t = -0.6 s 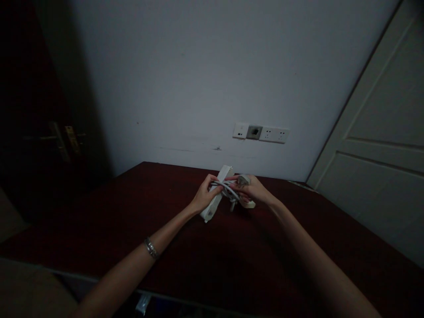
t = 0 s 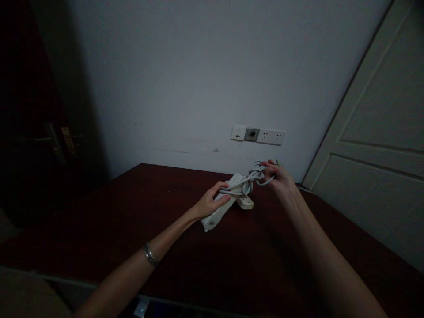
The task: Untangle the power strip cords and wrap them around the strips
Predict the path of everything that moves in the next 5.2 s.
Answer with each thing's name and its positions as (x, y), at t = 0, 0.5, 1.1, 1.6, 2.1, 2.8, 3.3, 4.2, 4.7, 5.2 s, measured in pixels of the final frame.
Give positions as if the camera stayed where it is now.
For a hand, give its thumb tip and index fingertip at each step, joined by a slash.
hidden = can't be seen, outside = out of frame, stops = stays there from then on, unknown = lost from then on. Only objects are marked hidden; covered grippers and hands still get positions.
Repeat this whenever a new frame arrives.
white power strip with blue sockets and cord: (223, 203) (223, 202) (206, 185) (205, 187) (211, 188) (206, 185) (200, 185) (209, 170) stops
left hand: (229, 198)/(230, 189) (228, 201)/(233, 199) (206, 173)/(203, 171) (203, 174)/(202, 167) (214, 183)/(215, 178) (203, 171)/(204, 170) (207, 186)/(198, 167) (207, 178)/(208, 160) (205, 179)/(204, 162) (211, 178)/(208, 164)
right hand: (265, 164)/(271, 162) (272, 169)/(273, 166) (269, 188)/(271, 186) (242, 243)/(231, 240) (252, 206)/(240, 186) (252, 189)/(252, 193) (279, 178)/(274, 186) (235, 232)/(233, 245) (239, 274)/(233, 286) (268, 256)/(254, 237)

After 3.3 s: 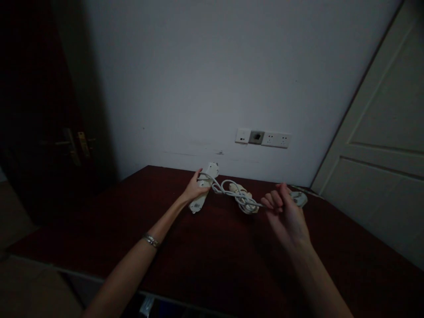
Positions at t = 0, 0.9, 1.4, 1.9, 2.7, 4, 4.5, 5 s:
white power strip with blue sockets and cord: (204, 187) (213, 173) (209, 172) (211, 171) (226, 182) (213, 187) (220, 219) (221, 220)
left hand: (211, 188)/(202, 169) (212, 180)/(212, 163) (210, 181)/(209, 164) (215, 181)/(212, 167) (232, 197)/(224, 171) (217, 184)/(218, 177) (221, 220)/(236, 204) (222, 229)/(241, 208)
right hand: (282, 181)/(278, 190) (238, 234)/(236, 246) (241, 275)/(235, 285) (270, 258)/(256, 239) (233, 196)/(232, 198) (270, 190)/(265, 190) (272, 188)/(269, 188) (268, 185)/(262, 185)

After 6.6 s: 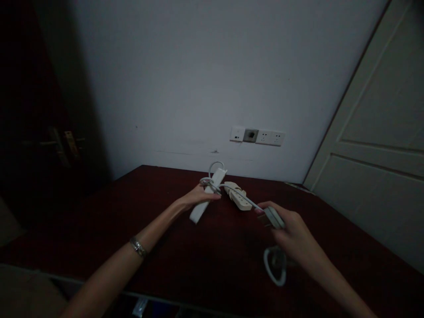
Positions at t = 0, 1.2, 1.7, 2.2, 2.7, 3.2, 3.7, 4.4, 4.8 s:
white power strip with blue sockets and cord: (208, 194) (193, 181) (198, 177) (211, 180) (215, 198) (219, 206) (202, 185) (217, 180) (223, 194)
left hand: (220, 197)/(217, 192) (192, 169)/(199, 175) (194, 161)/(207, 169) (218, 173)/(212, 176) (234, 205)/(225, 189) (228, 201)/(222, 188) (211, 175)/(202, 172) (227, 189)/(221, 169) (233, 207)/(238, 184)
right hand: (268, 224)/(254, 214) (237, 245)/(226, 235) unknown

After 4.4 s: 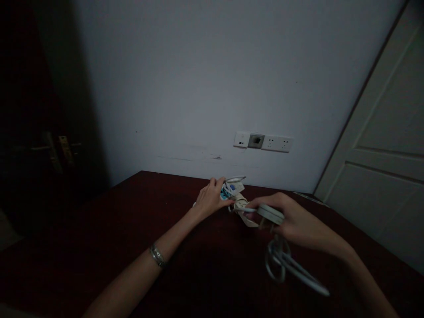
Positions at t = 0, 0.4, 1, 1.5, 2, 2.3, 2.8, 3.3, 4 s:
white power strip with blue sockets and cord: (221, 193) (228, 210) (197, 194) (192, 183) (187, 175) (210, 182) (236, 215) (211, 189) (214, 190)
left hand: (232, 202)/(226, 179) (240, 226)/(245, 197) (207, 183)/(198, 181) (196, 170)/(196, 174) (195, 165)/(188, 161) (217, 194)/(215, 172) (246, 235)/(250, 199) (217, 173)/(217, 180) (223, 176)/(217, 168)
right hand: (256, 221)/(247, 222) (260, 186)/(257, 186) (230, 173)/(233, 175) (234, 177)/(229, 179) (256, 209)/(254, 214) (246, 206)/(250, 212) (269, 179)/(269, 180) (262, 186)/(260, 188) (248, 184)/(241, 182)

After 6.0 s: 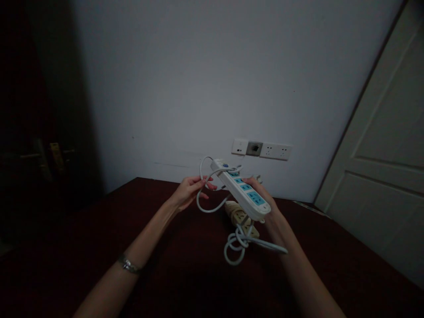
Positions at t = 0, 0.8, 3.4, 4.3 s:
white power strip with blue sockets and cord: (238, 188) (223, 198) (207, 223) (202, 235)
left hand: (207, 181)/(212, 183) (212, 184)/(209, 191) (214, 207)/(212, 209) (214, 221)/(207, 219)
right hand: (241, 181)/(239, 187) (225, 190)/(225, 194) (299, 201)/(295, 187) (246, 205)/(251, 199)

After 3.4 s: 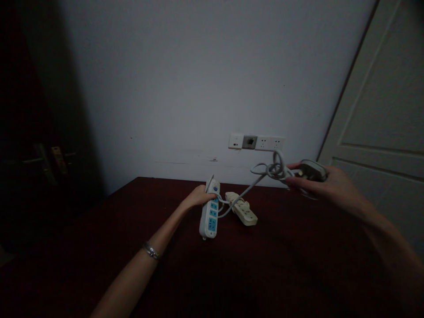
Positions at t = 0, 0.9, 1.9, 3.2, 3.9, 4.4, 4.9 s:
white power strip with blue sockets and cord: (211, 209) (206, 222) (210, 227) stops
left hand: (215, 197)/(213, 199) (216, 210)/(209, 209) (205, 213)/(203, 215) (213, 216)/(208, 209) stops
right hand: (287, 181)/(285, 170) (244, 191)/(249, 186) (222, 209)/(229, 201) (254, 193)/(250, 192) (252, 257)/(247, 237) (250, 230)/(245, 225) (233, 202)/(231, 203)

